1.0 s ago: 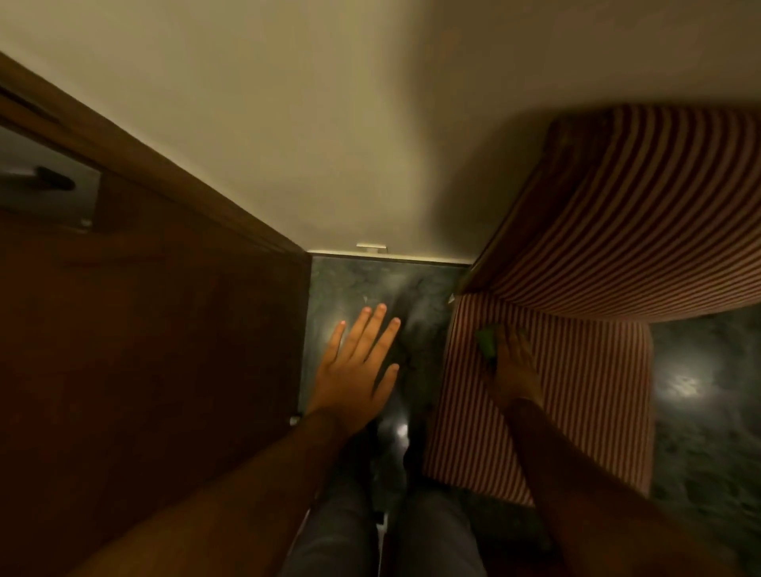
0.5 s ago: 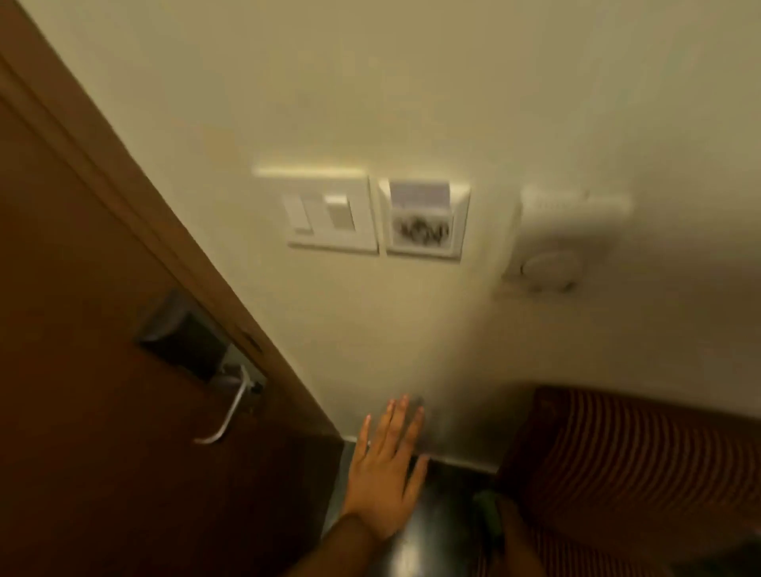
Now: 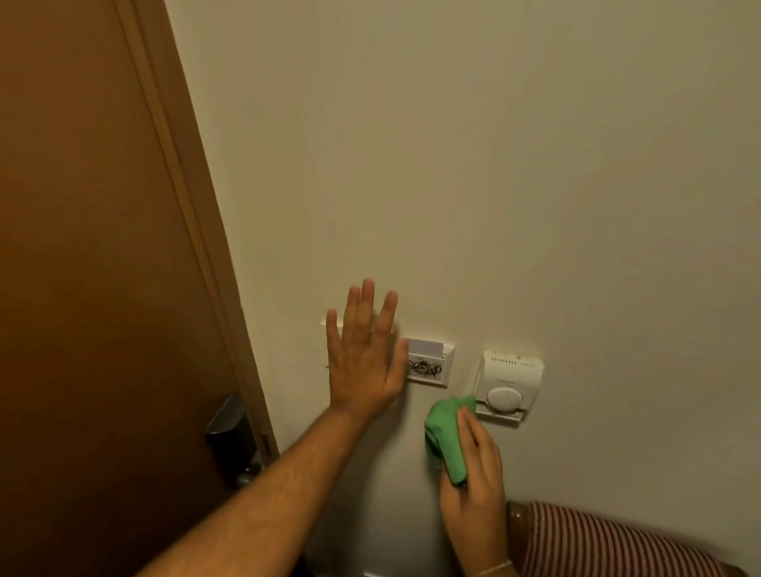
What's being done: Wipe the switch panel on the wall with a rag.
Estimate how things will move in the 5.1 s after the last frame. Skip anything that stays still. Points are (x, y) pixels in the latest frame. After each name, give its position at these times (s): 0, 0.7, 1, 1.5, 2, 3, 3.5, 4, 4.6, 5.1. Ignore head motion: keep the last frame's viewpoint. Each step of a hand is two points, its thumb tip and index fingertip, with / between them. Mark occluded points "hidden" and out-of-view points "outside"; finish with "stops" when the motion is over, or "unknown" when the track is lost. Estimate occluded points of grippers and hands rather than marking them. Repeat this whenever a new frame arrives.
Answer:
green rag: (448, 435) (427, 399) (413, 395) (439, 387) (436, 385) (404, 386) (395, 383) (396, 379) (400, 386) (408, 396)
left hand: (398, 340)/(381, 289) (403, 250)/(399, 202) (402, 249)/(397, 202) (402, 248)/(398, 202) (399, 260)/(397, 217) (400, 262)/(394, 215) (398, 262)/(384, 214) stops
right hand: (449, 455)/(467, 406) (426, 409)/(427, 381) (417, 403)/(413, 374) (433, 396)/(445, 371) (423, 395)/(440, 369) (400, 395)/(394, 362) (390, 387)/(382, 360) (384, 384)/(381, 353) (394, 391)/(384, 366) (398, 400)/(389, 376)

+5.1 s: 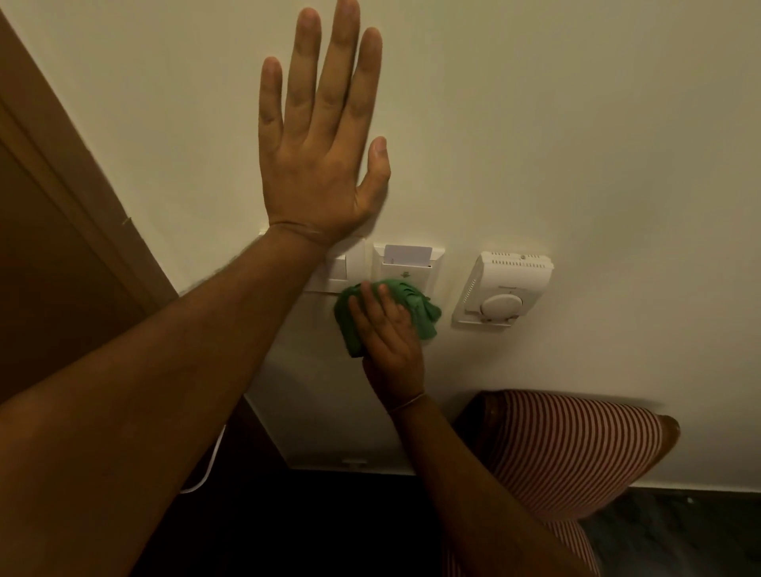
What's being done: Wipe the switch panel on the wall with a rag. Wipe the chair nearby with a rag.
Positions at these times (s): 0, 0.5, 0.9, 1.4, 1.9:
green rag: (386, 315) (391, 317) (441, 401) (503, 541) (489, 542)
left hand: (365, 122)/(333, 38) (364, 127)/(332, 33) (367, 306)/(330, 248) (432, 535)/(418, 491) (416, 544)/(406, 503)
right hand: (374, 320)/(360, 294) (391, 332)/(369, 290) (436, 422)/(427, 380) (500, 576)/(491, 524) (472, 556)/(486, 523)

